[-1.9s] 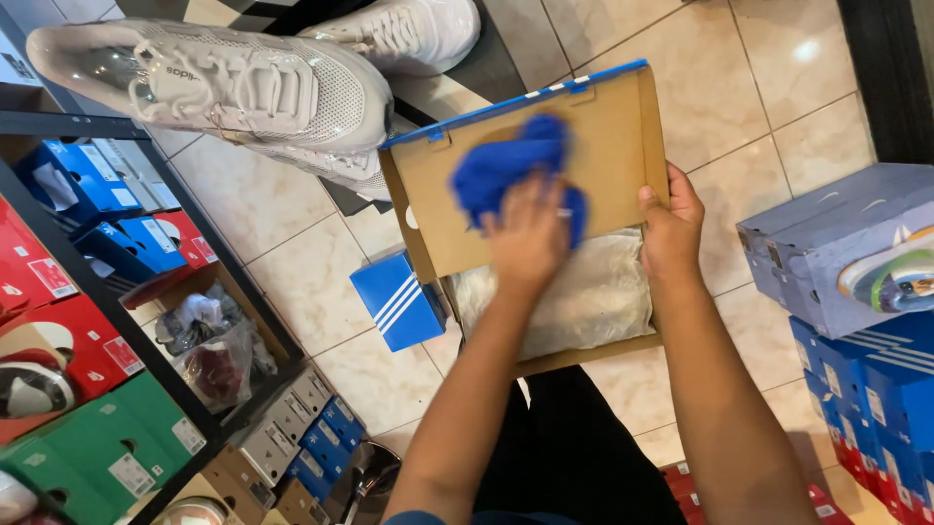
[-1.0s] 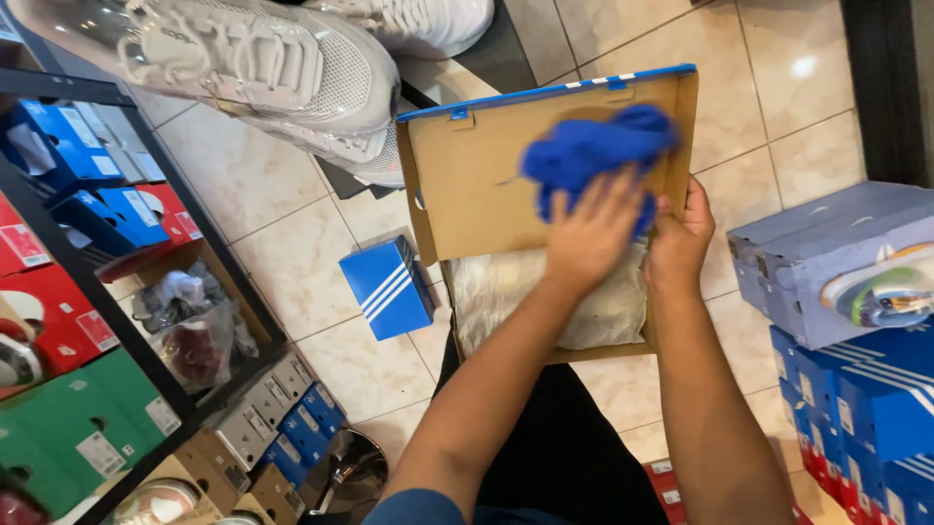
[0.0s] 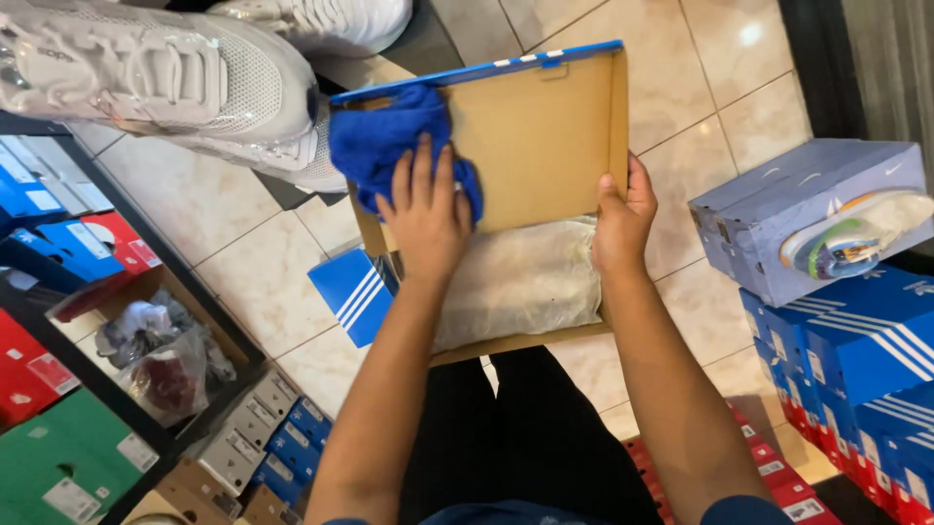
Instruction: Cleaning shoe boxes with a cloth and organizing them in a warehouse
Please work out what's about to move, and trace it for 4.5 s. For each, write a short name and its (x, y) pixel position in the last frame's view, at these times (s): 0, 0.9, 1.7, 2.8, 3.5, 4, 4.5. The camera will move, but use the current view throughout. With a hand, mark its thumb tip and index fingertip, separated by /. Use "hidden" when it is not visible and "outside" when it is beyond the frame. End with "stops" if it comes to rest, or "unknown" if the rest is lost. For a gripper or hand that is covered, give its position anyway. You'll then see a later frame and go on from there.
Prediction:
blue cleaning cloth: (397, 143) (359, 452) (385, 451) outside (848, 449) (827, 395) (804, 369)
blue Adidas shoe box: (493, 211) (514, 306) (576, 451) outside outside outside outside
left hand: (465, 193)/(459, 150) (350, 397)/(368, 404) (443, 398)/(455, 375) outside (892, 421)/(865, 388) (857, 386)/(841, 363) (822, 353)/(812, 333)
right hand: (603, 175)/(621, 147) (607, 289)/(624, 253) (685, 497)/(678, 424) outside (916, 459)/(893, 446) (890, 429)/(866, 420) (923, 413)/(881, 388)

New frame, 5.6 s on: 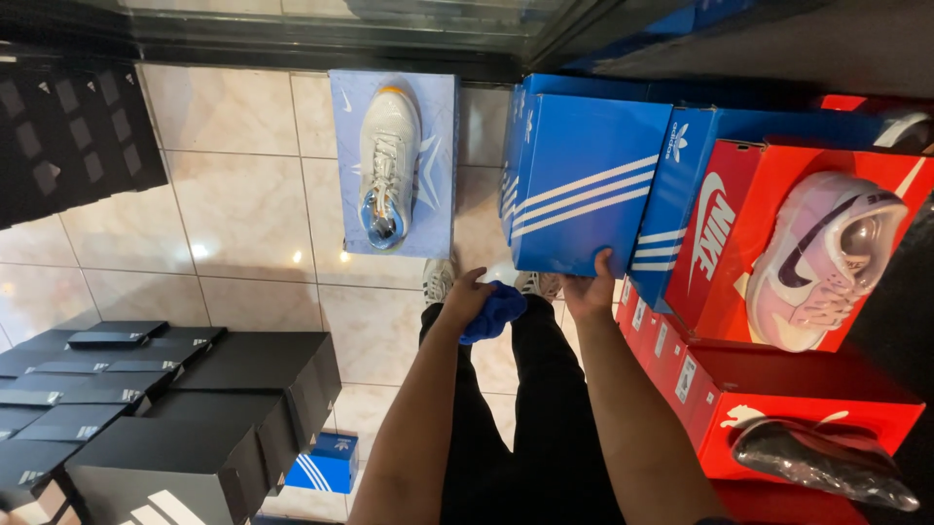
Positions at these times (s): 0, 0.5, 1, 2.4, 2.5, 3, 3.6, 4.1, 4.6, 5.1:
blue cleaning cloth: (495, 311) (525, 363) outside outside outside outside outside (290, 480) (291, 468) outside
blue Adidas shoe box: (588, 185) (569, 176) stops
blue Adidas shoe box: (323, 464) (323, 464) (323, 464) (323, 464) (323, 464) (323, 464) (323, 464) (330, 461) (344, 450) outside
left hand: (495, 285)/(486, 269) (506, 347)/(506, 326) outside outside outside outside outside (326, 521)/(349, 511) (334, 504)/(343, 497) outside
right hand: (617, 234)/(592, 232) (551, 384)/(520, 364) outside outside outside outside outside (283, 482)/(285, 473) (282, 464)/(278, 464) outside

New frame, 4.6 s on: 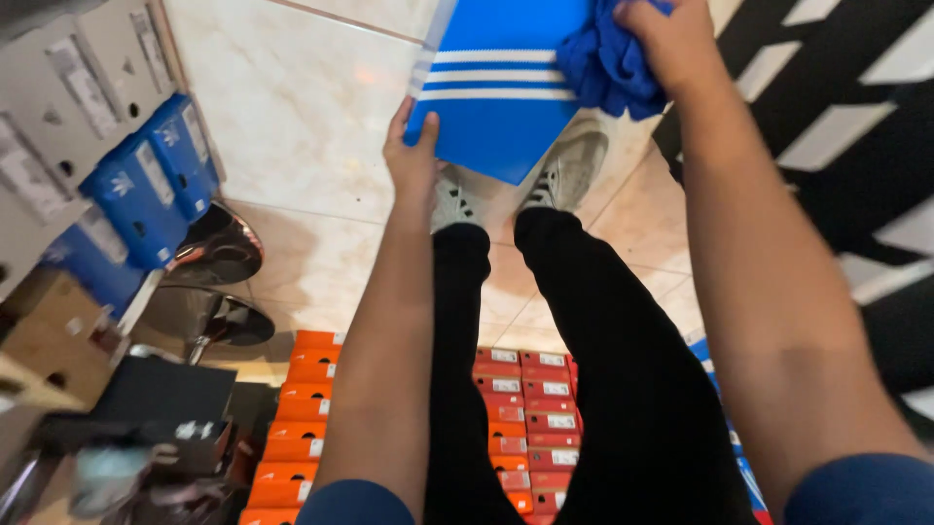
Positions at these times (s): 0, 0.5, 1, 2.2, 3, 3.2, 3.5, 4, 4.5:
blue cleaning cloth: (613, 61) outside outside outside outside outside outside outside outside
blue Adidas shoe box: (499, 80) (631, 436) outside outside outside outside outside outside outside
left hand: (432, 113)/(408, 97) outside/(440, 446) outside outside outside outside outside outside outside
right hand: (626, 22)/(652, 38) outside outside outside outside outside outside outside outside

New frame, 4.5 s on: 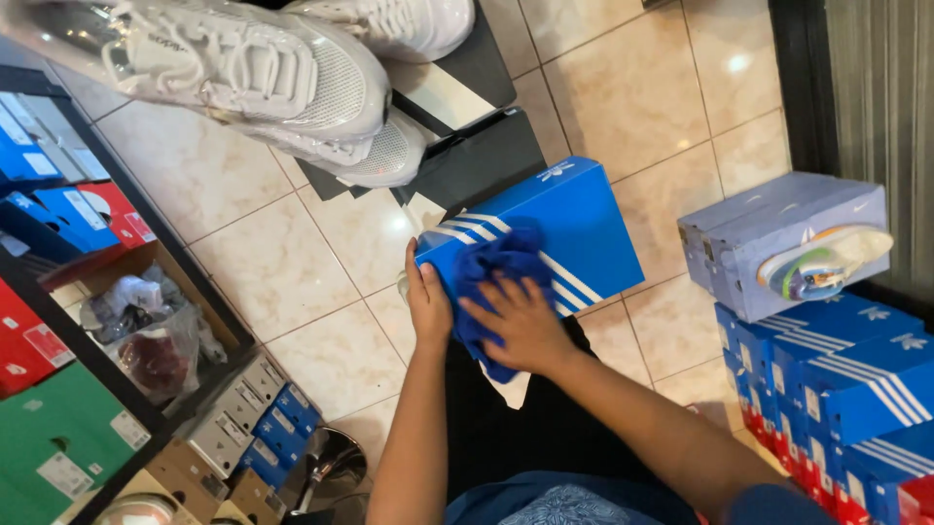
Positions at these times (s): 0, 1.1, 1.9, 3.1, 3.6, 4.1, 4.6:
blue cleaning cloth: (499, 284) (573, 303) (529, 412) (526, 187) (406, 253) (479, 353) (427, 277)
blue Adidas shoe box: (533, 248) (540, 250) (553, 256) (521, 272) (527, 254) (530, 259) (542, 235)
left hand: (423, 264)/(411, 238) (497, 214)/(478, 209) (488, 278)/(483, 241) (595, 161)/(572, 167) (407, 256)/(398, 242) (479, 363)/(466, 349) (455, 297)/(431, 287)
right hand: (489, 339)/(467, 296) (575, 292)/(565, 289) (535, 398)/(529, 387) (554, 255)/(615, 176) (553, 250)/(616, 174) (555, 251)/(617, 175) (668, 143)/(624, 135)

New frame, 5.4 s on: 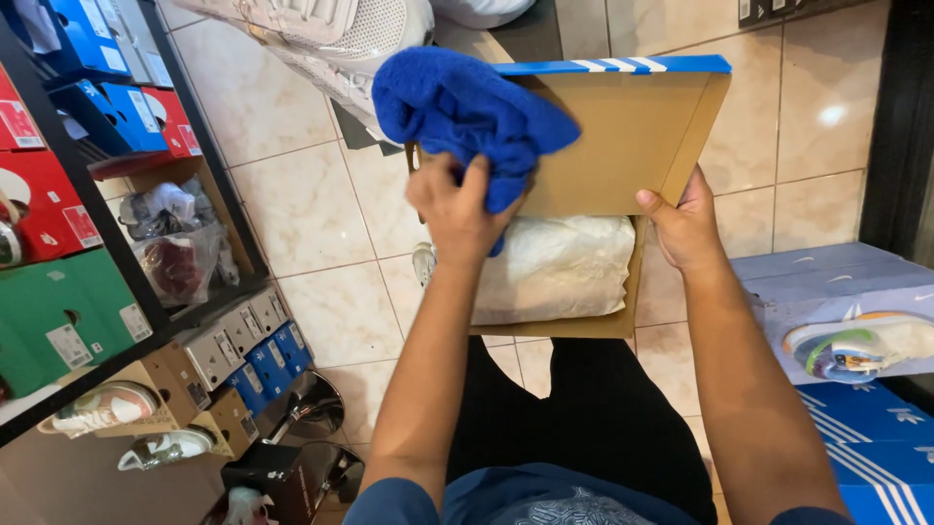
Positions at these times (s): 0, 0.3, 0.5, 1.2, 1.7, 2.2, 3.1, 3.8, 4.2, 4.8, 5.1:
blue cleaning cloth: (470, 120) (410, 212) (518, 207) (531, 134) (539, 138) (635, 144) (515, 138) (301, 451) (423, 372) outside outside
blue Adidas shoe box: (562, 204) (554, 212) (555, 197) (537, 209) (549, 216) (539, 212) (540, 207) (553, 298) (540, 281) outside outside
left hand: (529, 191)/(481, 163) (435, 235)/(377, 251) (510, 238)/(508, 212) (534, 174)/(517, 142) (540, 188)/(519, 137) (599, 182)/(607, 145) (553, 177)/(526, 131) (307, 383)/(329, 404) (451, 323)/(455, 275) outside/(540, 482) outside
right hand: (636, 192)/(662, 151) (637, 194)/(666, 154) (636, 190)/(665, 148) (630, 199)/(651, 157) (639, 207)/(659, 170) (633, 208)/(653, 170) (634, 205)/(654, 169) (705, 291)/(654, 267) (601, 310)/(618, 279) outside outside

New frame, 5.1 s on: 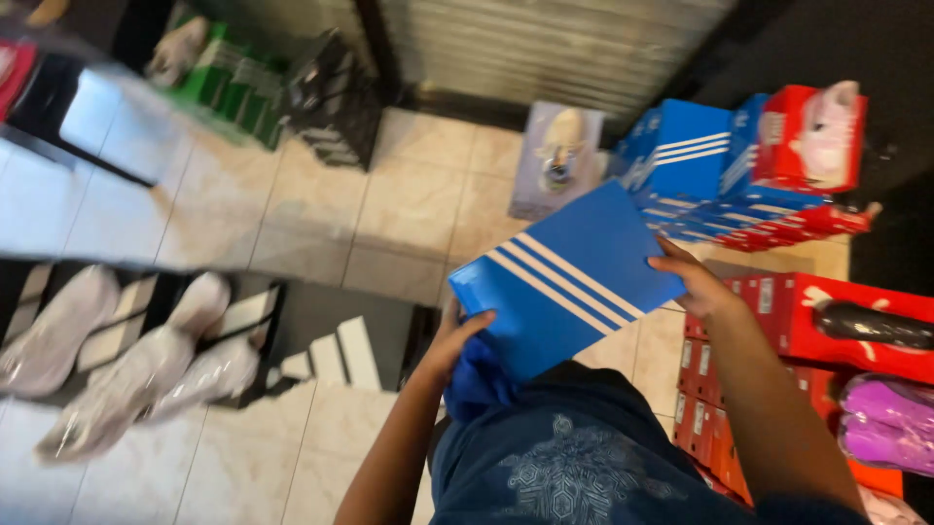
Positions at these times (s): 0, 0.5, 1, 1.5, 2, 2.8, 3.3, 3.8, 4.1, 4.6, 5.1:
blue cleaning cloth: (479, 379) (684, 265) (645, 226) (673, 205) (671, 195) (659, 192) (711, 131) (623, 334) outside outside outside
blue Adidas shoe box: (566, 280) (710, 167) (695, 162) (704, 156) (717, 144) (709, 140) (709, 140) hidden hidden hidden hidden
left hand: (507, 312)/(471, 289) (700, 180)/(644, 198) (674, 175)/(630, 181) (696, 172)/(658, 172) (696, 163)/(663, 165) (681, 157)/(647, 162) (756, 127)/(714, 108) (684, 365)/(632, 352) outside outside outside
right hand: (651, 263)/(645, 234) (729, 219)/(734, 226) (723, 195)/(721, 198) (745, 171)/(722, 183) (748, 163)/(730, 173) (703, 207)/(688, 214) (723, 136)/(697, 131) (609, 303)/(570, 296) (568, 483)/(538, 480) outside outside

